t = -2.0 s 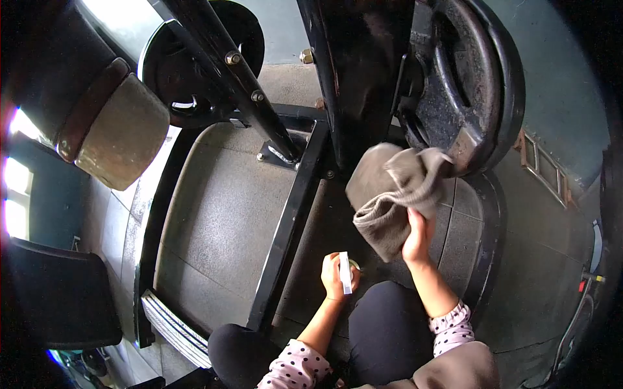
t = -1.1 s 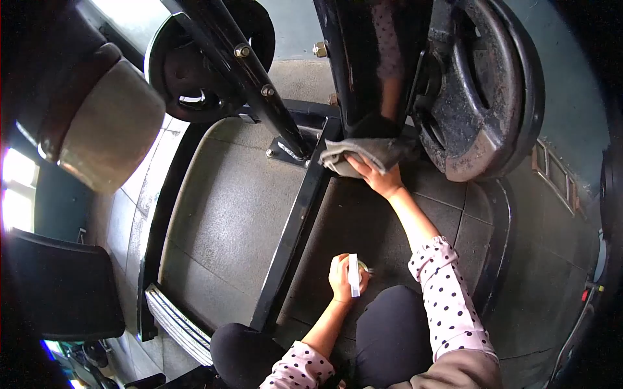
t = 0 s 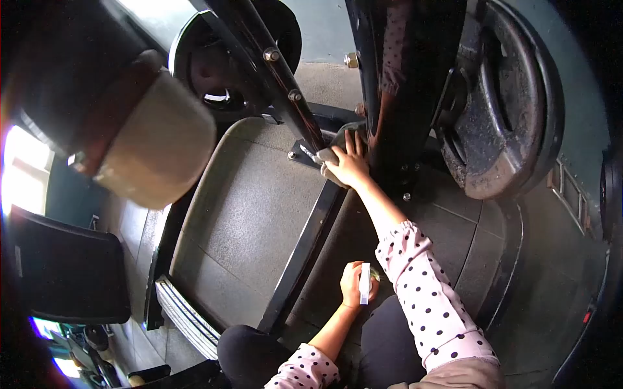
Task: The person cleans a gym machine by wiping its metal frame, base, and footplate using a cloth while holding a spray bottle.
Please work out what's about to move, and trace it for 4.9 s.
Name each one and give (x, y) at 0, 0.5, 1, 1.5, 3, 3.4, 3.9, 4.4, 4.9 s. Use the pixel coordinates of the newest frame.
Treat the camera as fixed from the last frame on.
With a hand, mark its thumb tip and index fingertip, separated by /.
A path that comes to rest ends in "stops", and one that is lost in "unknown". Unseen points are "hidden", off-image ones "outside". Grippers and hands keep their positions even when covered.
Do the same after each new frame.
gray-brown cleaning cloth: (339, 154) (334, 167) (336, 165) (340, 163) (324, 172) (292, 160) (288, 149) (296, 161) (287, 150)
spray bottle with white trigger head and yellow liquid: (366, 282) (347, 263) (266, 241) (265, 229) (269, 214) stops
left hand: (373, 276)/(365, 266) (353, 256)/(345, 247) (274, 237)/(264, 222) (269, 226)/(261, 212) (273, 217)/(266, 202) stops
right hand: (326, 164)/(332, 147) (331, 187)/(328, 169) (335, 185)/(332, 165) (333, 178)/(332, 158) (322, 175)/(336, 163) (290, 170)/(294, 158) (279, 148)/(290, 140) (291, 167)/(302, 160) (277, 151)/(288, 142)

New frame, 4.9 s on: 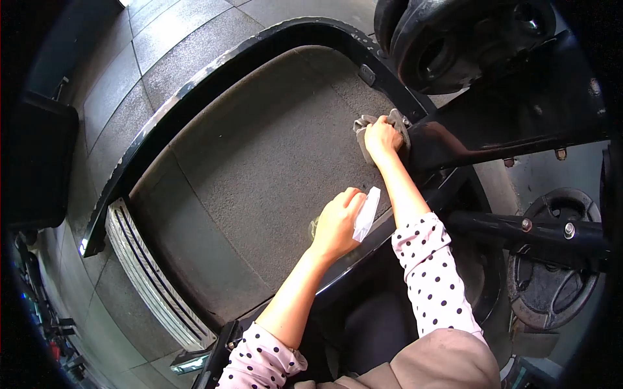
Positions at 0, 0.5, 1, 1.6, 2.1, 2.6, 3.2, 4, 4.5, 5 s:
gray-brown cleaning cloth: (380, 131) (380, 133) (393, 176) (478, 138) (405, 139) (408, 149) (473, 193) (428, 187) stops
right hand: (369, 123)/(384, 122) (369, 141)/(382, 131) (396, 175)/(408, 176) (454, 178)/(495, 145) (393, 147)/(396, 127) (391, 153)/(396, 139) (481, 204)/(491, 184) (424, 172)/(426, 159) (431, 172)/(454, 156) (407, 194)/(414, 186)

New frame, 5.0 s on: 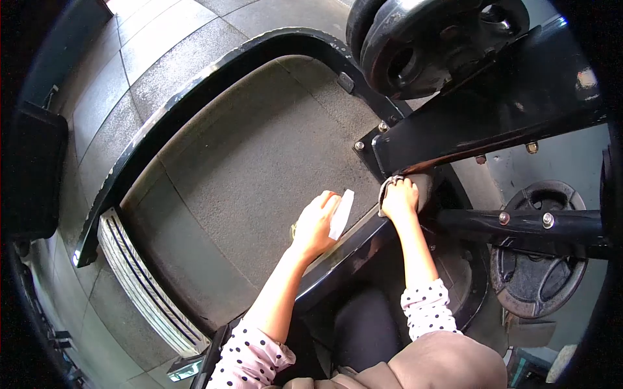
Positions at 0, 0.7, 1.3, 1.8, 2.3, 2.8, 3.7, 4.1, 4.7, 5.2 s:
gray-brown cleaning cloth: (409, 187) (386, 186) (453, 187) (427, 130) (387, 146) (413, 236) (399, 218) (381, 229) stops
spray bottle with white trigger head and yellow liquid: (338, 216) (336, 216) (329, 206) (330, 209) (331, 212) (330, 213) (357, 343) outside outside (324, 387)
left hand: (339, 225)/(340, 200) (338, 222)/(339, 200) (330, 214)/(327, 194) (333, 215)/(331, 196) (333, 219)/(332, 196) (330, 222)/(328, 201) (354, 344)/(362, 327) outside outside outside/(324, 383)
right hand: (386, 196)/(393, 188) (382, 190)/(381, 181) (465, 215)/(462, 202) (400, 151)/(403, 122) (376, 158)/(374, 144) (420, 227)/(419, 210) (370, 240)/(371, 229) (372, 225)/(372, 218) (370, 226)/(371, 216) (371, 223)/(372, 212)

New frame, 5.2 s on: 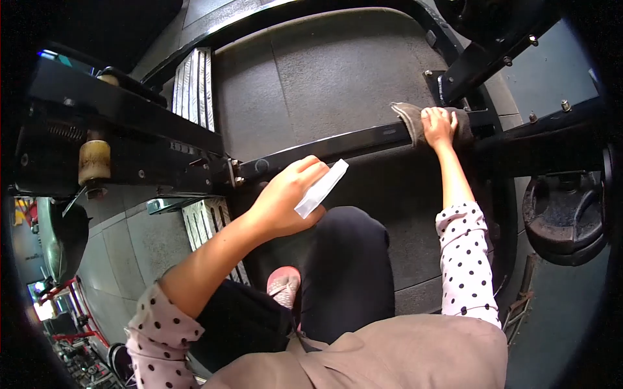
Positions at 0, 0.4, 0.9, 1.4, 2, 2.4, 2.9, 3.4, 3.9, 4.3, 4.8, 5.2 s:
gray-brown cleaning cloth: (428, 124) (431, 117) (427, 188) (387, 208) (472, 216) (477, 215) (487, 231) (505, 214) (469, 141) (383, 133) (281, 157) (423, 125)
spray bottle with white trigger head and yellow liquid: (320, 191) (303, 224) (306, 232) (310, 226) (319, 226) (347, 223) (383, 201) (397, 207) (361, 209) (298, 216) (301, 207) (307, 199)
left hand: (318, 207)/(324, 181) (312, 225)/(307, 209) (317, 230)/(311, 206) (318, 225)/(317, 199) (328, 224)/(326, 204) (352, 227)/(358, 211) (390, 206)/(397, 182) (409, 203)/(410, 185) (355, 221)/(373, 197) (310, 229)/(322, 198) (310, 213)/(321, 187) (315, 209)/(327, 183)
right hand: (422, 112)/(425, 110) (453, 109)/(446, 115) (445, 172)/(435, 157) (410, 196)/(401, 183) (479, 210)/(476, 195) (496, 221)/(496, 205) (488, 246)/(491, 232) (517, 222)/(519, 212) (445, 140)/(454, 126) (372, 139)/(378, 123) (277, 161)/(275, 153) (424, 120)/(424, 114)

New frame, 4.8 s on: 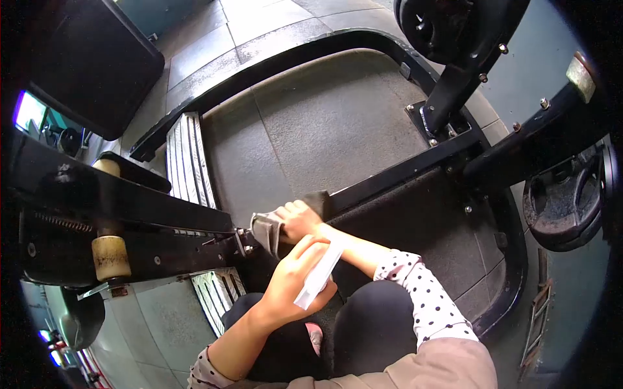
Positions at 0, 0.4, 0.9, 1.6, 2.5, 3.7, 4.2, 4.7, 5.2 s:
gray-brown cleaning cloth: (284, 221) (415, 163) (397, 168) (355, 190) (340, 190) (356, 200) (315, 206) (285, 226) (293, 219)
spray bottle with white trigger head and yellow liquid: (318, 275) (323, 266) (325, 255) (328, 249) (338, 247) (332, 263) (332, 285) (315, 293) (292, 296)
left hand: (328, 279)/(335, 254) (331, 274)/(339, 248) (333, 262)/(343, 233) (338, 259)/(346, 231) (347, 256)/(351, 233) (338, 274)/(343, 248) (331, 297)/(338, 264) (314, 306)/(318, 277) (294, 309)/(295, 281)
right hand: (282, 226)/(278, 218) (416, 158)/(414, 151) (383, 177)/(387, 163) (357, 193)/(346, 185) (330, 220)/(320, 204) (325, 228)/(340, 206) (318, 220)/(310, 197) (294, 237)/(273, 227) (301, 231)/(289, 220)

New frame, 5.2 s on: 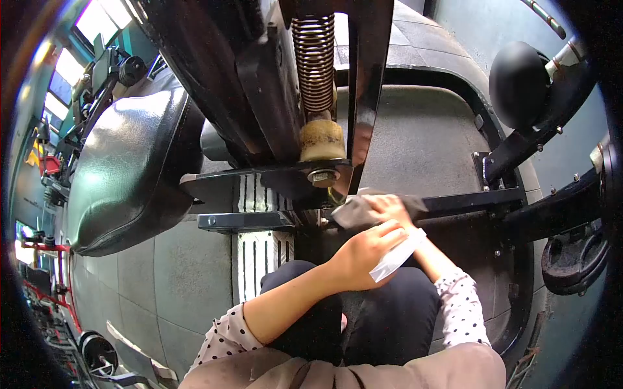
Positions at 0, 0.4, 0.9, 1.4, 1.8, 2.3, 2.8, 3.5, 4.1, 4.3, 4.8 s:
gray-brown cleaning cloth: (370, 209) (356, 204) (454, 196) (433, 108) (448, 99) (453, 177) (316, 208) (292, 216) (310, 229) (312, 226) (320, 215)
spray bottle with white trigger head and yellow liquid: (397, 256) (369, 239) (343, 294) (357, 286) (303, 276) (287, 293) (253, 320) (251, 325) (281, 308) (290, 303) (294, 303)
left hand: (392, 269)/(407, 242) (367, 252)/(372, 225) (357, 291)/(343, 273) (375, 294)/(357, 256) (309, 290)/(308, 257) (296, 298)/(290, 278) (266, 323)/(254, 301) (261, 331)/(257, 314) (292, 314)/(292, 291) (301, 311)/(299, 289) (306, 307)/(295, 270)
right hand: (373, 222)/(366, 209) (365, 222)/(360, 206) (466, 181)/(455, 169) (478, 106)/(455, 77) (499, 123)/(476, 83) (502, 202)/(488, 165) (286, 255)/(292, 219) (292, 238)/(286, 215) (305, 236)/(304, 221) (298, 234)/(296, 216) (316, 211)/(310, 200)

